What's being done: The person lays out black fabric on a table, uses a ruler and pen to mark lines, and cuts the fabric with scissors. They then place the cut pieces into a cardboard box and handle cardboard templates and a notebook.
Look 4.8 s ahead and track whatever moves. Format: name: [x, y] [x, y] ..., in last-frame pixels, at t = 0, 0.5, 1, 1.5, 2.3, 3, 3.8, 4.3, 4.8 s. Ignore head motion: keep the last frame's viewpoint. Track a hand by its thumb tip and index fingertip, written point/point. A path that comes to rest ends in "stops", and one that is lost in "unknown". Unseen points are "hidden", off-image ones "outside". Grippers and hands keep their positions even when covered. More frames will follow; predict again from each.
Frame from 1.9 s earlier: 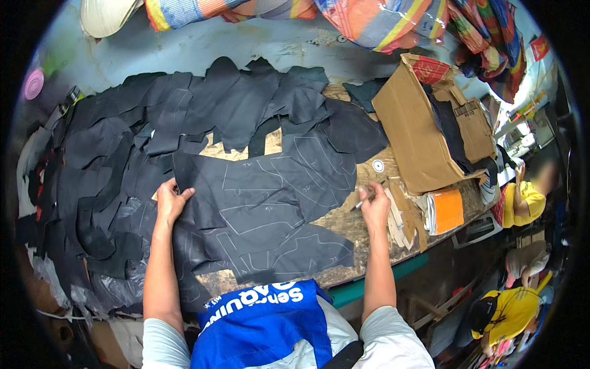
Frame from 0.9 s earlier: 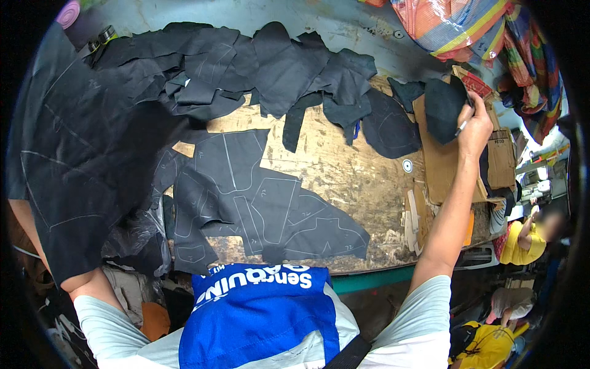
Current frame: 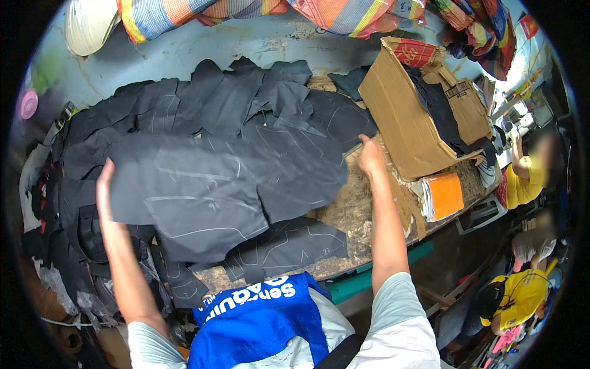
large black marked fabric sheet: [226, 189] [236, 195] [80, 216] [72, 205] [240, 194] [214, 181] [259, 184] stops
rounded black fabric piece with tail: [341, 118] [340, 115] [355, 81] [478, 63] hidden hidden hidden hidden hidden
irregular black marked fabric piece: [184, 277] [184, 277] [184, 277] [184, 277] [184, 277] [184, 277] [184, 277] [169, 254] [189, 249]
blue-handled scissors: hidden hidden [321, 132] [321, 132] [338, 131] [352, 132] [346, 170] [375, 162] [395, 157]
marking pen: [319, 169] [348, 151] [289, 153] stops
left hand: [107, 164]/[123, 160] [160, 196]/[157, 186] unknown
right hand: [364, 153]/[363, 136] [358, 126]/[370, 128] [378, 46]/[374, 42] [512, 59]/[506, 60] [314, 135]/[323, 131] [356, 144]/[358, 148] [362, 188]/[358, 184] [371, 187]/[367, 180] [379, 180]/[385, 157]

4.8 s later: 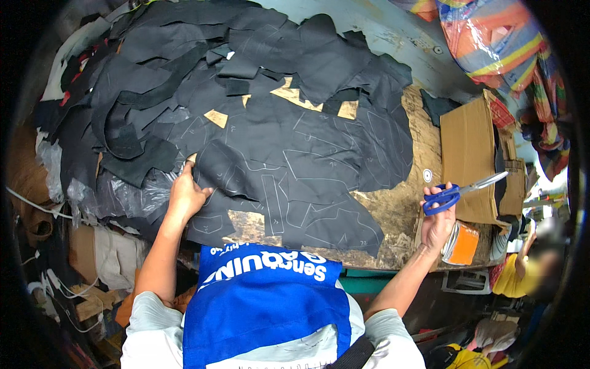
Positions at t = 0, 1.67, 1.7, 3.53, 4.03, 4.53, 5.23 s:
large black marked fabric sheet: [324, 149] [329, 152] [330, 151] hidden hidden hidden [343, 110]
irregular black marked fabric piece: [235, 183] [250, 186] [250, 186] [252, 300] [193, 320] [280, 176] [270, 183]
blue-handled scissors: [459, 192] [425, 164] stops
left hand: [210, 192]/[190, 161] [267, 130]/[254, 114] [267, 127]/[259, 115] [183, 311]/[199, 315] [119, 297]/[139, 306] [246, 146]/[235, 124] [220, 140]/[219, 127]
right hand: [435, 204]/[446, 187] [422, 219]/[426, 222] [423, 216]/[426, 220] unknown

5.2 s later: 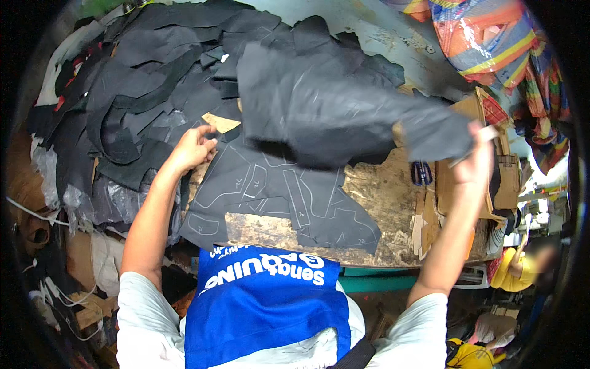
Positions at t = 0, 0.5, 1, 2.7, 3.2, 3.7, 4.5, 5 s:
large black marked fabric sheet: [336, 111] [321, 151] [305, 135] hidden hidden [38, 215] [87, 105] [160, 35]
irregular black marked fabric piece: [267, 184] [271, 189] [271, 189] [362, 151] [475, 155] [300, 70] [300, 102] [300, 117]
pale ruler-like template strip: [475, 143] [452, 157] [435, 166] hidden hidden hidden [425, 158] [425, 158]
left hand: [216, 143]/[214, 130] [256, 134]/[228, 116] [229, 105]/[224, 83] unknown
right hand: [476, 124]/[474, 123] [418, 165]/[415, 167] [428, 163]/[427, 166] [425, 127]/[425, 132] [518, 89]/[507, 72] [435, 63]/[425, 59] [436, 111]/[440, 113] [406, 150]/[409, 151]

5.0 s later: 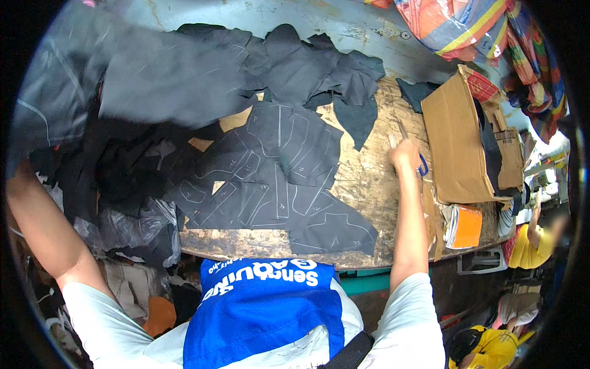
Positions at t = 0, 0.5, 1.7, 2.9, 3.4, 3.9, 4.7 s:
large black marked fabric sheet: [129, 78] [273, 61] [308, 185] [308, 185] [324, 223] [298, 232] [252, 218]
pale ruler-like template strip: [394, 144] [393, 159] [256, 187] [239, 191] hidden hidden [238, 227]
right hand: [395, 144]/[400, 144] [395, 162]/[400, 157] [260, 197]/[265, 186] [415, 163]/[424, 160] [383, 169]/[394, 169] [349, 228]/[351, 223] [279, 183]/[285, 175]

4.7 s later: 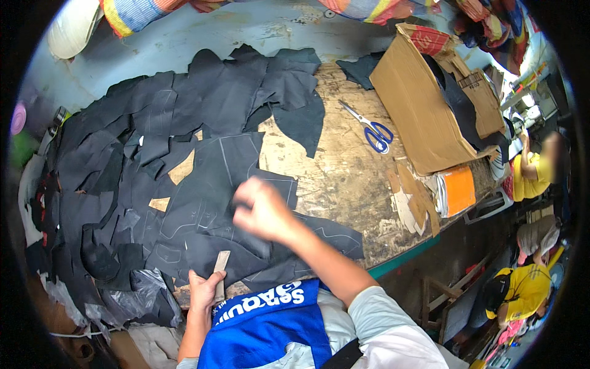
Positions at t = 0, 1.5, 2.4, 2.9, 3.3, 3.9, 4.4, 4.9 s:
large black marked fabric sheet: [235, 256] [209, 311] [186, 217] [212, 181] [259, 229] [250, 218] stops
irregular black marked fabric piece: [221, 189] [200, 259] [248, 171] [207, 173] stops
marking pen: hidden [237, 204] [345, 145] [322, 224] [360, 196] [390, 178] [370, 194] [269, 225]
pale ruler-like template strip: [221, 272] [189, 223] [140, 199] [195, 61] [201, 245] [197, 269] [225, 236] [232, 229]
left hand: [224, 274]/[217, 257] [220, 258]/[215, 249] [148, 190]/[152, 183] [126, 58]/[136, 54] [213, 225]/[212, 209] [224, 267]/[207, 229] [245, 247]/[229, 222] [260, 259]/[241, 217]
right hand: [242, 221]/[245, 210] [219, 254]/[213, 235] [316, 150]/[325, 146] [325, 190]/[312, 194] [381, 181]/[356, 177] [380, 177]/[396, 156] [393, 200]/[356, 183] [255, 237]/[255, 234]

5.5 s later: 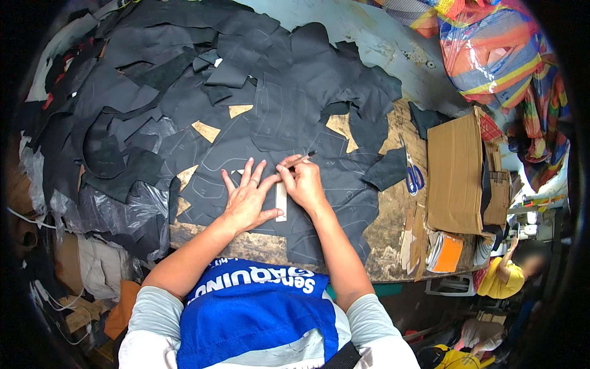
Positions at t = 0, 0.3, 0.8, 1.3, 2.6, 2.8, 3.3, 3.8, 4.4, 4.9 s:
large black marked fabric sheet: [336, 184] [336, 184] [336, 184] [336, 184] [329, 189] [343, 189] [352, 192] [323, 197] [310, 193] [352, 208]
irregular black marked fabric piece: [272, 127] [272, 127] [272, 127] [272, 127] [281, 121] [297, 116] [280, 125] [269, 131] [250, 138] [304, 180]
marking pen: [297, 161] [298, 158] [303, 197] [307, 229] [397, 185] [416, 190] [425, 205] [417, 199] [381, 196] [384, 238]
pale ruler-like template strip: [281, 194] [281, 193] [282, 192] [282, 192] [248, 242] stops
left hand: [279, 214]/[280, 178] [280, 215]/[281, 183] [279, 215]/[279, 183] [279, 215]/[279, 183] [266, 115]/[256, 98] [287, 105]/[295, 89] [320, 187]/[321, 154] [243, 168]/[234, 148] [250, 123]/[244, 121] [271, 210]/[253, 185]
right hand: [281, 168]/[282, 167] [283, 159]/[285, 159] [290, 193]/[292, 192] [289, 222]/[292, 221] [384, 176]/[408, 171] [407, 172]/[430, 170] [430, 180]/[429, 175] [404, 173]/[418, 169] [387, 183]/[386, 184] [377, 196]/[391, 194]

